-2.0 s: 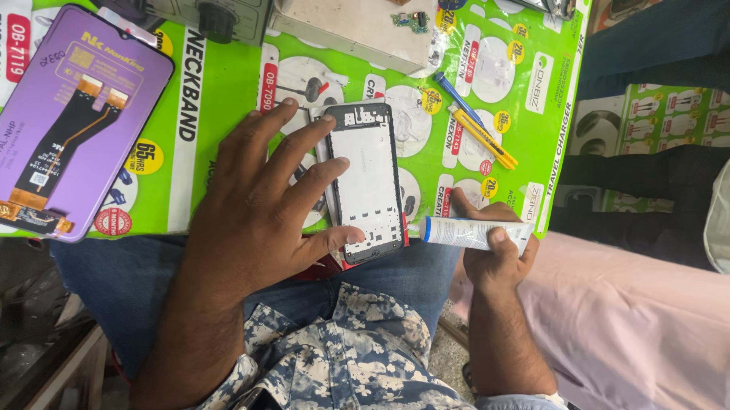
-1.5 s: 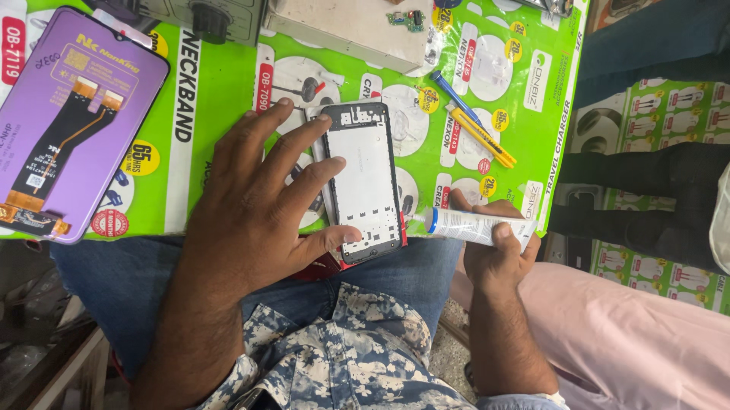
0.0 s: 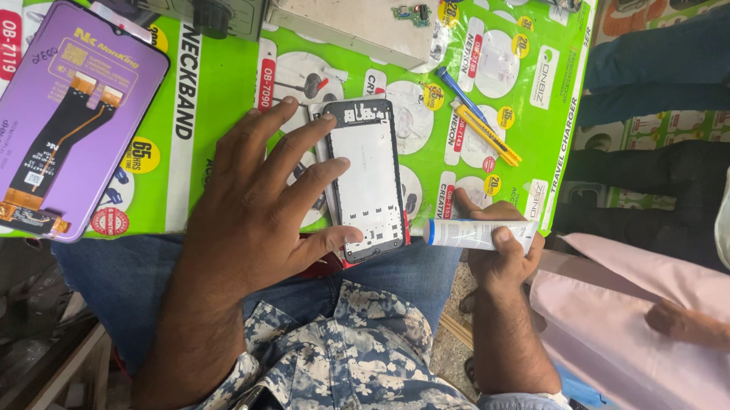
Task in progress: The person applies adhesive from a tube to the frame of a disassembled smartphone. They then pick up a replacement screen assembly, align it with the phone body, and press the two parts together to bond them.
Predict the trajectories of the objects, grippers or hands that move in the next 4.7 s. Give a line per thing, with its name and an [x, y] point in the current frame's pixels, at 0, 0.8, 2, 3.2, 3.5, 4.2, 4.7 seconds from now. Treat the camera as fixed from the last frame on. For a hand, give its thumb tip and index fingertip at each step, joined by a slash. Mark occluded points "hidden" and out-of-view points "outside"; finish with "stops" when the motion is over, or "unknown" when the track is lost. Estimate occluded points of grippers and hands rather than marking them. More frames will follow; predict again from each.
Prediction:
white and blue adhesive tube: [476, 235] [475, 243] [473, 267] [478, 162] stops
black phone frame with white interior: [366, 181] [366, 180] [356, 170] [330, 163] stops
flat white and red screen box: [357, 192] [357, 192] [343, 182] [340, 207] stops
left hand: [359, 242]/[335, 167] [313, 202]/[335, 167] [319, 187]/[280, 83] [307, 191]/[310, 157] [307, 191]/[308, 162] stops
right hand: [503, 234]/[484, 217] [502, 242]/[478, 227] [518, 254]/[478, 245] [507, 163]/[505, 143] [507, 166]/[501, 147] [506, 168]/[495, 151] [507, 169]/[500, 153]

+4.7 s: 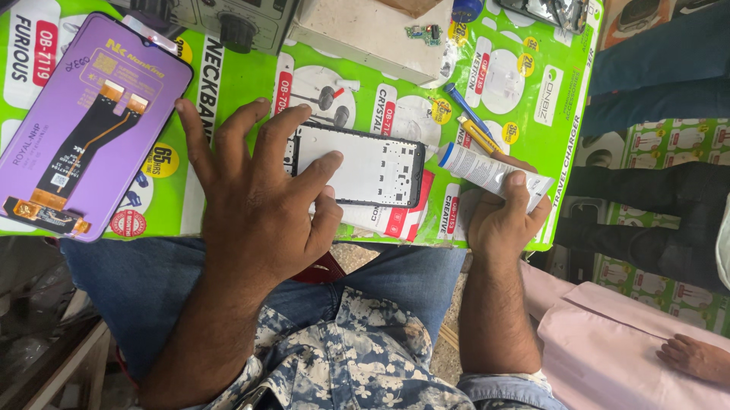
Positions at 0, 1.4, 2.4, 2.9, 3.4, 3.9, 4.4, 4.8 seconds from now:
white and blue adhesive tube: [490, 174] [491, 181] [490, 171] [489, 172] [504, 169] [560, 147] [652, 73] outside
black phone frame with white interior: [357, 166] [354, 164] [356, 166] [355, 165] [355, 165] [357, 143] stops
small white tube cap: [350, 84] [350, 84] [350, 84] [350, 84] [350, 84] [350, 84] [350, 84] [380, 54]
left hand: [329, 192]/[331, 166] [325, 188]/[329, 167] [326, 191]/[330, 167] [327, 190]/[329, 167] [328, 197]/[331, 171] [285, 180]/[274, 144] [273, 176]/[232, 131] [326, 124]/[315, 90]
right hand: [520, 177]/[513, 161] [519, 179]/[519, 165] [517, 178]/[507, 159] [518, 176]/[505, 158] [538, 169]/[526, 151] [597, 171]/[562, 142] [703, 95]/[666, 58] outside

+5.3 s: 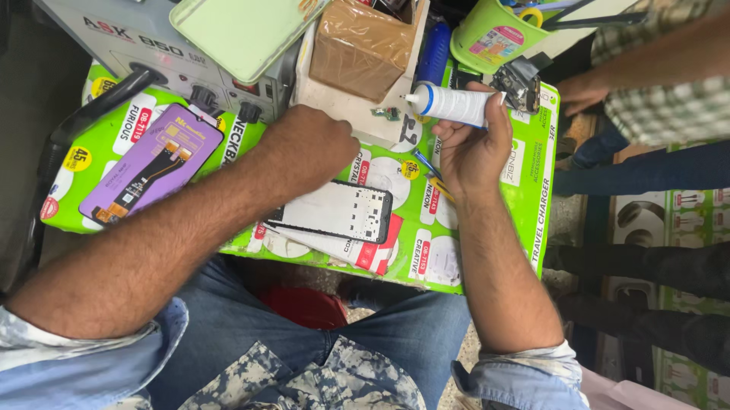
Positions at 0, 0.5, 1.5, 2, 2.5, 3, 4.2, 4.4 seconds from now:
white and blue adhesive tube: [456, 105] [472, 100] [445, 103] [443, 107] [442, 109] [442, 110] [433, 113] [434, 113]
small white tube cap: [352, 124] [377, 91] [370, 100] [370, 100] [370, 101] [370, 104] [379, 107] [378, 106]
left hand: [327, 157]/[325, 151] [376, 100]/[388, 83] [375, 105]/[373, 100] [377, 104]/[375, 102] [379, 105]/[377, 101] [377, 107]/[377, 102] [385, 111]/[373, 108] [386, 111]/[369, 111]
right hand: [503, 97]/[473, 87] [516, 100]/[489, 90] [483, 101]/[464, 91] [479, 104]/[463, 96] [480, 106]/[462, 98] [479, 108]/[463, 99] [464, 122]/[459, 107] [460, 126]/[458, 113]

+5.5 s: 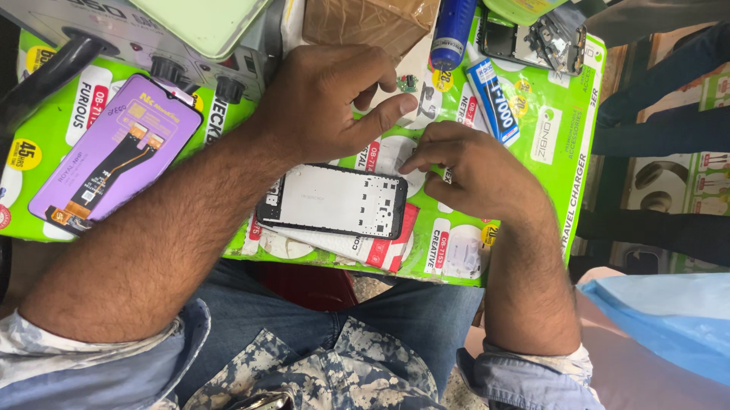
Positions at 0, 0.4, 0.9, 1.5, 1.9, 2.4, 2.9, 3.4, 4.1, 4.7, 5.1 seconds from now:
left hand: [409, 104]/[383, 89] [410, 104]/[384, 89] [410, 105]/[385, 90] [408, 103]/[383, 90] [409, 103]/[383, 87] [409, 98]/[383, 86] [405, 93]/[379, 94] [408, 97]/[377, 94] [406, 98]/[374, 97] [399, 103]/[375, 98] [400, 251]/[369, 220]
right hand: [429, 184]/[405, 172] [437, 183]/[412, 177] [417, 186]/[402, 173] [437, 163]/[429, 143] [413, 182]/[391, 165] [441, 164]/[435, 140] [448, 122]/[449, 84] [452, 120]/[450, 67] [443, 117]/[428, 79] [461, 105]/[461, 87] [454, 95]/[457, 80]

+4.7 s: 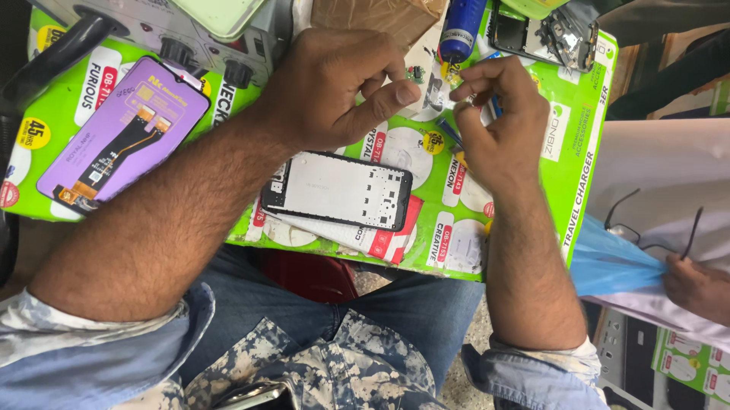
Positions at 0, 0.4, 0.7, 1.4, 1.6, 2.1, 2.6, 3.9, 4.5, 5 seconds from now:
purple-backed replacement screen with flex cable: [123, 136] [123, 136] [134, 141] [137, 148] [128, 148] [247, 197] [515, 68] [449, 55] [479, 57] [451, 65]
left hand: [410, 93]/[386, 89] [404, 240]/[375, 208] [158, 187]/[95, 147] [143, 205]/[80, 133] [141, 206]/[76, 118] [212, 284]/[267, 141] [474, 144]/[518, 9] [408, 21]/[478, 53] [441, 84]/[466, 56] [429, 72]/[460, 52]
right hand: [470, 103]/[471, 84] [464, 93]/[467, 78] [457, 95]/[460, 81] [443, 103]/[445, 87] [438, 106]/[438, 90] [452, 96]/[461, 90] [540, 137]/[491, 93] [496, 120]/[503, 98] [467, 139]/[527, 85] [436, 161]/[454, 151]

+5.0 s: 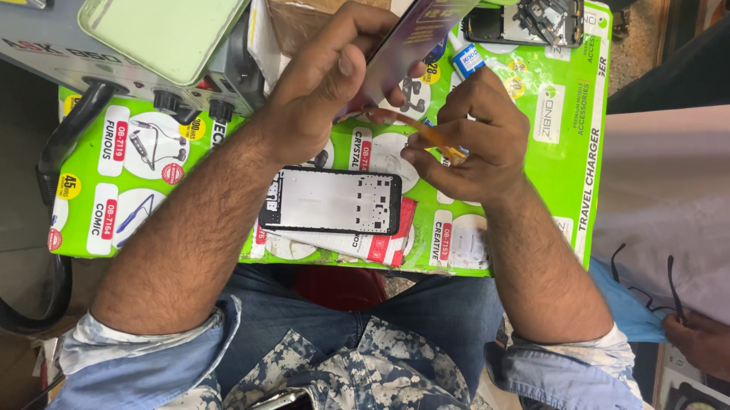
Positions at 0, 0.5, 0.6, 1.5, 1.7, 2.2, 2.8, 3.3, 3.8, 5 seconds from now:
black phone frame with white interior: [331, 200] [331, 200] [331, 200] [331, 200] [331, 200] [331, 200] [331, 200] [345, 194] [420, 162] [443, 123]
purple-backed replacement screen with flex cable: [405, 51] [373, 54] [374, 51] [390, 62] [389, 64] [358, 59] [327, 60] [329, 66] [336, 71] [316, 50]
left hand: [346, 66]/[399, 38] [321, 53]/[391, 17] [319, 52]/[393, 9] [348, 77]/[397, 15] [348, 81]/[396, 20] [303, 67]/[375, 10] [291, 83]/[353, 28] [294, 87]/[351, 37] [303, 91]/[359, 48] [307, 129]/outside
right hand: [407, 149]/[419, 136] [394, 152]/[401, 131] [395, 142]/[404, 110] [401, 146]/[395, 116] [401, 146]/[392, 119] [403, 172]/[408, 130] [386, 245]/[336, 153] [393, 226]/[382, 132] [466, 198]/[551, 83] [497, 140]/[625, 26]

